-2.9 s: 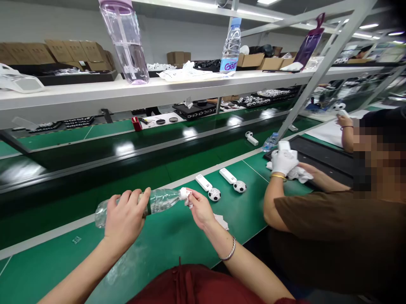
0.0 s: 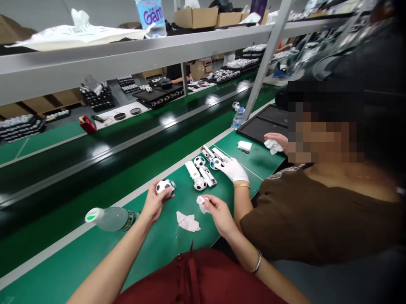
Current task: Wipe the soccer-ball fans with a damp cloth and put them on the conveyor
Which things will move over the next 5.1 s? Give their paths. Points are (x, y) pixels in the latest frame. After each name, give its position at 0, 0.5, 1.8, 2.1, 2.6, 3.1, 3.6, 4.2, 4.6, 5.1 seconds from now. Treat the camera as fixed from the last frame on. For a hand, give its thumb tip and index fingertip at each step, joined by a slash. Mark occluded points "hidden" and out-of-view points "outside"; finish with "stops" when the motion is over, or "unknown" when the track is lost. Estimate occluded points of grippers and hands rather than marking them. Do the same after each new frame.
small white wiping cloth: (203, 203) (170, 204) (182, 201) (209, 210) (219, 202) (212, 184) (191, 191) (196, 188) (194, 188) (220, 206)
soccer-ball handheld fan: (166, 187) (163, 207) (163, 189) (161, 193) stops
soccer-ball handheld fan: (195, 176) (195, 176) (195, 176) (195, 176) (198, 175) (193, 185) (191, 193) (189, 192) (188, 189) (179, 183)
left hand: (170, 191)/(166, 182) (144, 229)/(148, 200) (162, 202)/(154, 191) (168, 199)/(156, 196) (204, 193)/(206, 178) (184, 194)/(184, 181) (178, 204)/(181, 185) (175, 200)/(184, 189) (175, 196)/(176, 185) (187, 198)/(184, 186)
right hand: (203, 201)/(200, 198) (177, 206)/(170, 201) (185, 204)/(179, 200) (208, 208)/(204, 207) (219, 201)/(214, 199) (214, 187)/(212, 182) (194, 194)/(189, 190) (200, 188)/(195, 185) (198, 191)/(193, 189) (221, 206)/(216, 204)

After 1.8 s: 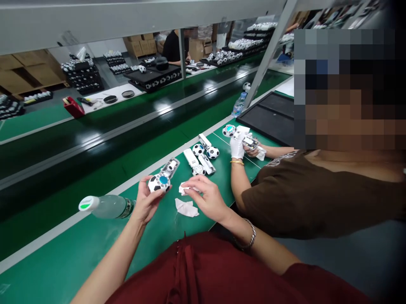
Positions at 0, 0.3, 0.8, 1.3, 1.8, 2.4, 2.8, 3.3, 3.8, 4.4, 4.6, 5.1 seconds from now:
small white wiping cloth: (185, 188) (210, 196) (220, 189) (215, 171) (194, 178) (199, 175) (197, 175) (221, 193) (225, 191) (214, 164) (206, 167) (203, 170)
soccer-ball handheld fan: (164, 177) (159, 180) (155, 183) stops
soccer-ball handheld fan: (193, 163) (193, 163) (197, 163) (193, 173) (192, 181) (191, 180) (190, 176) (178, 170) (182, 166) stops
soccer-ball handheld fan: (203, 158) (203, 158) (203, 158) (203, 158) (203, 158) (203, 158) (203, 158) (203, 158) (203, 160) (201, 188) (201, 193) (197, 194)
left hand: (162, 189)/(153, 178) (167, 187)/(154, 183) (204, 180)/(206, 166) (186, 181)/(185, 168) (181, 191)/(183, 172) (177, 187)/(185, 176) (176, 183)/(177, 172) (187, 185)/(183, 174) (207, 158)/(204, 160) (212, 193)/(204, 182) (212, 197)/(204, 184) (210, 198)/(201, 185)
right hand: (188, 191)/(181, 188) (209, 195)/(205, 194) (220, 187)/(215, 186) (218, 174)/(215, 169) (199, 181)/(193, 177) (204, 175)/(198, 172) (201, 178)/(196, 176) (223, 193)/(217, 191) (228, 192)/(222, 190) (217, 167)/(212, 163) (208, 167)/(203, 164) (206, 169)/(202, 168)

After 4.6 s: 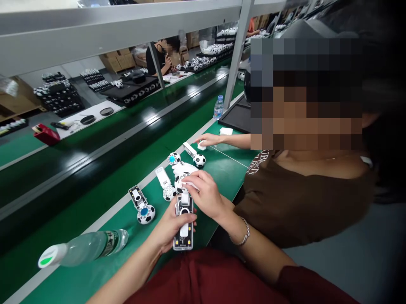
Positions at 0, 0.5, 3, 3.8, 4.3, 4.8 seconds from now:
small white wiping cloth: (185, 183) (183, 187) (136, 195) (177, 159) stops
soccer-ball handheld fan: (184, 213) (180, 218) (181, 187) stops
right hand: (188, 183)/(183, 180) (185, 185)/(182, 184) (140, 195)/(136, 195) (176, 159)/(176, 159) stops

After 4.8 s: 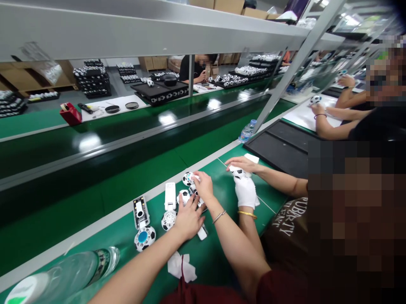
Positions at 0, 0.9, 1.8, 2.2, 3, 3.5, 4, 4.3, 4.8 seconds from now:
clear bottle with white and green cap: (67, 275) (67, 275) (67, 275) (67, 275) outside outside outside outside outside
small white wiping cloth: (194, 177) (205, 177) outside outside outside hidden hidden hidden outside
left hand: (206, 216)/(206, 204) (206, 223)/(208, 208) outside outside outside/(80, 277) outside unknown
right hand: (194, 177)/(193, 175) (205, 175)/(204, 175) outside outside outside/(142, 296) unknown

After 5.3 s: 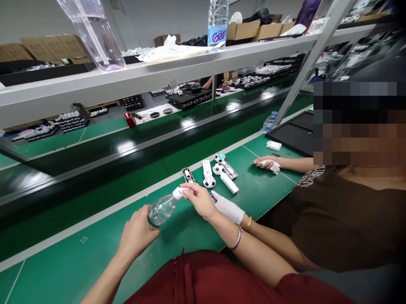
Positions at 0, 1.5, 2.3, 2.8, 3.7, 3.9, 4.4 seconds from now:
clear bottle with white and green cap: (162, 209) hidden (147, 193) stops
small white wiping cloth: (183, 191) (208, 195) (201, 204) (206, 206) (187, 189) (181, 196) (180, 197)
soccer-ball handheld fan: hidden (195, 213) (195, 213) (196, 213) (173, 232) stops
right hand: (184, 192)/(179, 188) (208, 190)/(207, 186) (198, 203)/(198, 199) (208, 202)/(207, 200) (192, 190)/(188, 187) (187, 196)/(182, 194) (185, 195)/(182, 194)

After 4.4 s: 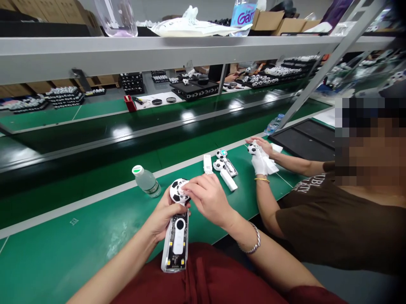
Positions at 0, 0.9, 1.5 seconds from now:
small white wiping cloth: (184, 188) (190, 188) (209, 178)
right hand: (190, 186)/(186, 185) (197, 189)/(192, 185) (210, 176)/(207, 176)

